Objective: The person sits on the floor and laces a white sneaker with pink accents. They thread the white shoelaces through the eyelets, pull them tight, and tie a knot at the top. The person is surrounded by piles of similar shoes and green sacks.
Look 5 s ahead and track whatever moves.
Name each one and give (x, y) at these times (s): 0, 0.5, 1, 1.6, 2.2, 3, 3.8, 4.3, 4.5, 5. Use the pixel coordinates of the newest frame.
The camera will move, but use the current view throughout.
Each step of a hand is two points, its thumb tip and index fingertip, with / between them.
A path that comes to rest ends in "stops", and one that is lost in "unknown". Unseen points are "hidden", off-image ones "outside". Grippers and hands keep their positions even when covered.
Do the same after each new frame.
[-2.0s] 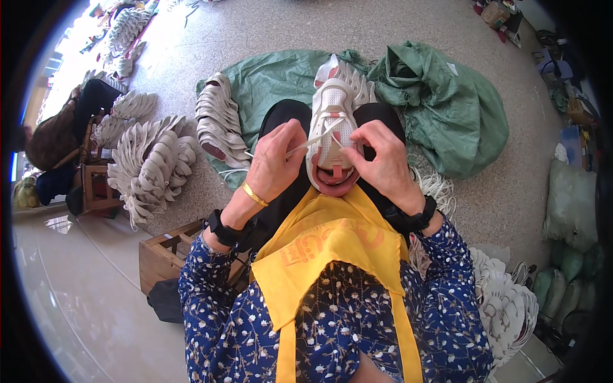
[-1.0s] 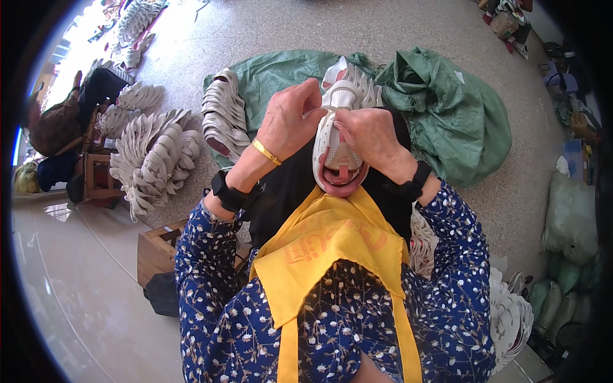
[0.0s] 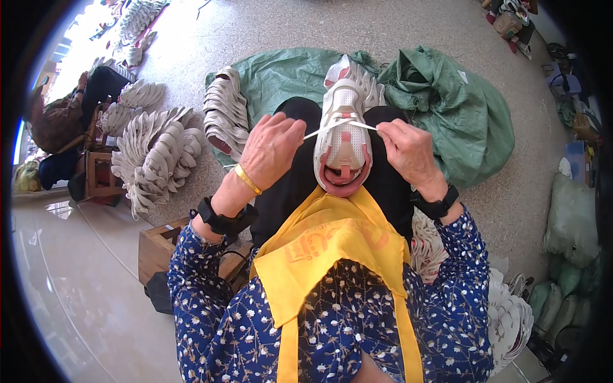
left hand: (299, 137)/(295, 134) (231, 152)/(227, 153) (153, 176)/(150, 178) (146, 161)/(143, 161) (287, 170)/(280, 172) (312, 123)/(304, 122) (317, 117)/(306, 119) (316, 120)/(307, 122) (317, 125)/(310, 124) (330, 117)/(328, 116)
right hand: (385, 131)/(383, 128) (457, 159)/(454, 152) (488, 190)/(484, 184) (481, 182)/(480, 186) (398, 163)/(391, 159) (371, 115)/(369, 99) (363, 122)/(365, 120) stops

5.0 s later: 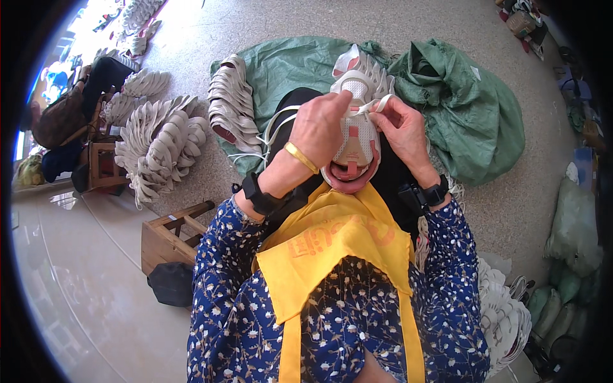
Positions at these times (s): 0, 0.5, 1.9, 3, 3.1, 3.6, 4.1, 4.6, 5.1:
white sneaker with pink accents: (351, 133) (348, 133) (360, 125) (351, 121) (349, 121) (351, 122) (351, 123) stops
white shoelace: (356, 111) (350, 111) (355, 107) (341, 105) (340, 105) (342, 105) (341, 105) (346, 116) (353, 112)
left hand: (339, 108)/(337, 107) (328, 113)/(317, 111) (342, 128)/(337, 115) (338, 117)/(332, 108) (338, 116)/(332, 108) (339, 115)/(334, 107) (339, 118)/(336, 107) (334, 117)/(332, 105) (352, 126)/(345, 119)
right hand: (372, 114)/(374, 113) (369, 113)/(371, 112) (378, 124)/(370, 114) (344, 114)/(346, 112) (344, 115)/(345, 112) (344, 114)/(346, 112) (345, 114)/(349, 111) (383, 146)/(391, 153) (400, 144)/(404, 150)

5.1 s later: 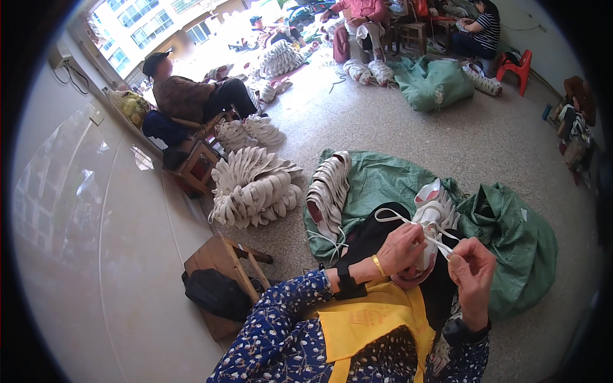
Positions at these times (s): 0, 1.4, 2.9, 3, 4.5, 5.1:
left hand: (423, 244)/(420, 237) (398, 227)/(395, 232) (419, 210)/(416, 216) (419, 210)/(416, 217) (412, 229)/(413, 221) (410, 231)/(399, 232)
right hand: (452, 255)/(453, 260) (489, 264)/(482, 275) (435, 256)/(438, 256) (438, 259)/(442, 259) (437, 241)/(442, 238) (441, 257)/(444, 260)

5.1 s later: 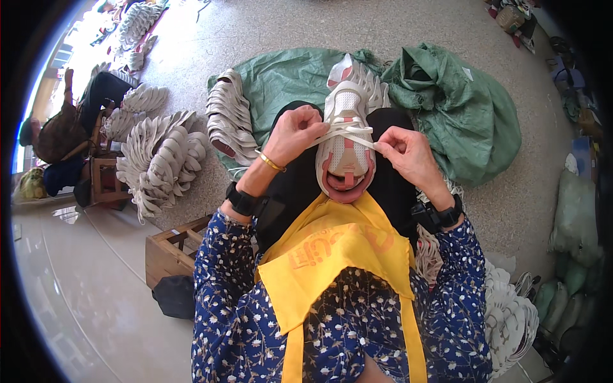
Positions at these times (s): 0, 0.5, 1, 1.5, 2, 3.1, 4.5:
left hand: (324, 127)/(310, 133) (337, 134)/(322, 130) (338, 138)/(325, 136) (337, 136)/(326, 135) (308, 151)/(295, 145) (286, 150)/(279, 149) (158, 166)/(155, 167)
right hand: (378, 144)/(383, 147) (416, 162)/(419, 166) (382, 138)/(382, 128) (364, 130)/(366, 123) (362, 139)/(369, 126) (411, 143)/(408, 136) (478, 158)/(476, 154)

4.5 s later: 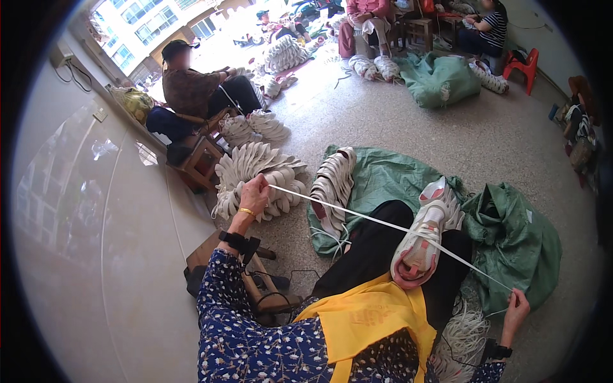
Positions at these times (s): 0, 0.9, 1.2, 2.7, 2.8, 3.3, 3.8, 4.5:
left hand: (268, 186)/(265, 185) (261, 185)/(258, 183) (264, 186)/(262, 184) (407, 225)/(402, 226) (408, 225)/(401, 226) (408, 228)/(403, 227) (410, 233)/(406, 229) (409, 233)/(401, 231)
right hand: (515, 294)/(514, 290) (519, 309)/(519, 303) (516, 312)/(515, 311) (448, 235)/(445, 232) (448, 239)/(446, 235) (446, 242)/(445, 238) stops

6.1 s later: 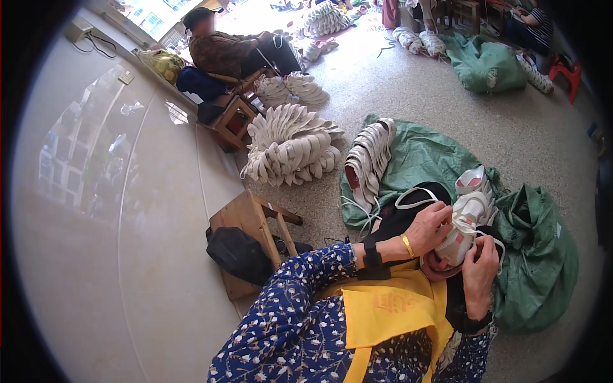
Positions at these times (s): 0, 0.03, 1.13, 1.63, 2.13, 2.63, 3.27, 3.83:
white shoelace: (463, 223) (462, 223) (460, 223) (459, 221) (465, 221) (469, 231) (468, 236) (459, 234)
left hand: (448, 227)/(447, 220) (448, 227)/(447, 220) (442, 242)/(447, 227) (443, 239)/(447, 227) (447, 232)/(454, 222) (449, 227)/(446, 224) (465, 220)/(460, 228) (349, 155)/(347, 169)
right hand: (477, 248)/(478, 244) (477, 249)/(478, 243) (451, 240)/(454, 236) (451, 235)/(453, 232) (462, 235)/(465, 233) (492, 247)/(492, 253) (499, 237)/(491, 247) (527, 310)/(523, 318)

